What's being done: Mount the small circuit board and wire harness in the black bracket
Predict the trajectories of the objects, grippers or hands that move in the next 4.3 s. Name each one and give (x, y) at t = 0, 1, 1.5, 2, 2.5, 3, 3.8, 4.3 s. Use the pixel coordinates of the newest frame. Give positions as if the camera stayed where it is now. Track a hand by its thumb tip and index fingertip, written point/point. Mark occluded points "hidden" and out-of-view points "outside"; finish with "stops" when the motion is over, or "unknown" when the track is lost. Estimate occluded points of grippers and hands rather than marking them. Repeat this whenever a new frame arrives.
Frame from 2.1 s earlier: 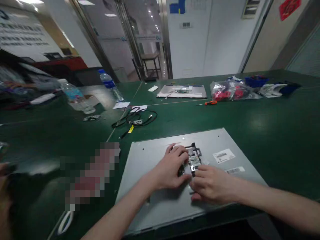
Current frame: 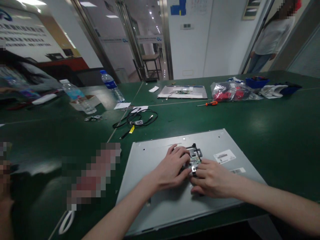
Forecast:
right hand: (192, 191)/(196, 184) (192, 189)/(194, 183) (192, 189)/(193, 182) (193, 199)/(193, 188) (193, 193)/(190, 185) (191, 189)/(193, 180) (192, 192)/(192, 182) (191, 196)/(191, 184)

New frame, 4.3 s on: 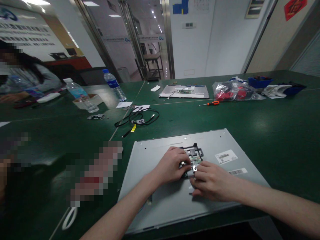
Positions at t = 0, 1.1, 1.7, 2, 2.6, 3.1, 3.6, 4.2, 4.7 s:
right hand: (192, 196)/(192, 184) (193, 200)/(196, 193) stops

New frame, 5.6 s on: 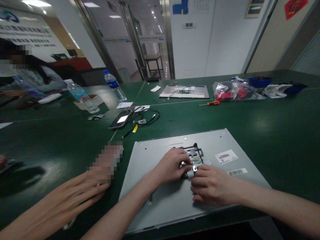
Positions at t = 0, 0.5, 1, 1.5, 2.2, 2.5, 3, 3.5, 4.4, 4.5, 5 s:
flat white ribbon cable: (191, 175) (191, 175) (192, 180) (192, 178) (193, 184) (190, 177) (190, 179) (190, 175) stops
left hand: (191, 168)/(189, 167) (190, 168)/(189, 167) (191, 167)/(190, 167) (190, 167)/(190, 168) (191, 189)/(196, 174) (189, 186)/(192, 172) (189, 189)/(192, 174) (191, 188)/(195, 191) (198, 195)/(200, 192) (198, 195)/(200, 193) (204, 212)/(200, 192)
right hand: (194, 200)/(198, 193) (193, 201)/(197, 193) (196, 210)/(199, 202) (195, 192)/(196, 186) (195, 191)/(194, 187) (195, 191)/(191, 186) (196, 189)/(190, 186) (195, 187)/(188, 176) (194, 181)/(185, 175) (194, 180)/(185, 175) (195, 177)/(185, 174)

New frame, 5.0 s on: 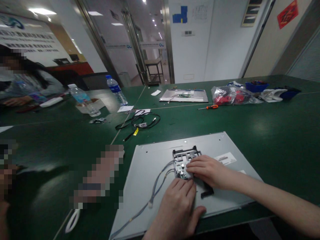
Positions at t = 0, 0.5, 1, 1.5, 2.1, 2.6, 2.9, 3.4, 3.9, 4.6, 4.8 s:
left hand: (204, 209)/(200, 190) (210, 220)/(200, 189) (202, 203)/(199, 187) (194, 192)/(195, 180) (196, 194)/(197, 179) (197, 195)/(196, 185) (198, 194)/(197, 176) (198, 194)/(196, 180) (197, 194)/(197, 181) (196, 194)/(196, 185) (196, 194)/(197, 180)

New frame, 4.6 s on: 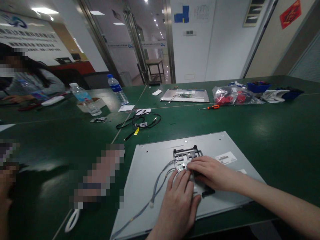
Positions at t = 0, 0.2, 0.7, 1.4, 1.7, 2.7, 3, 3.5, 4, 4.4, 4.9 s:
left hand: (197, 195)/(197, 186) (197, 194)/(198, 181) (198, 195)/(198, 182) (197, 195)/(198, 177) (196, 196)/(197, 175) (198, 195)/(197, 179) (197, 194)/(197, 183) stops

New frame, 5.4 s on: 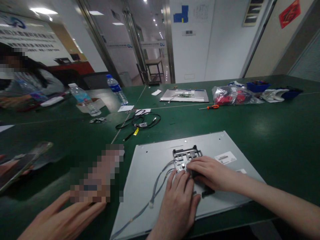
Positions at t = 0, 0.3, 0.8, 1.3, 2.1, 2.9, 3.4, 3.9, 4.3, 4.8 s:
left hand: (197, 194)/(198, 183) (196, 195)/(197, 185) (197, 195)/(197, 185) (196, 195)/(197, 185) (197, 195)/(197, 183) (197, 195)/(198, 184) (196, 193)/(199, 189) (199, 196)/(201, 191) (200, 197)/(202, 193) (197, 193)/(201, 188)

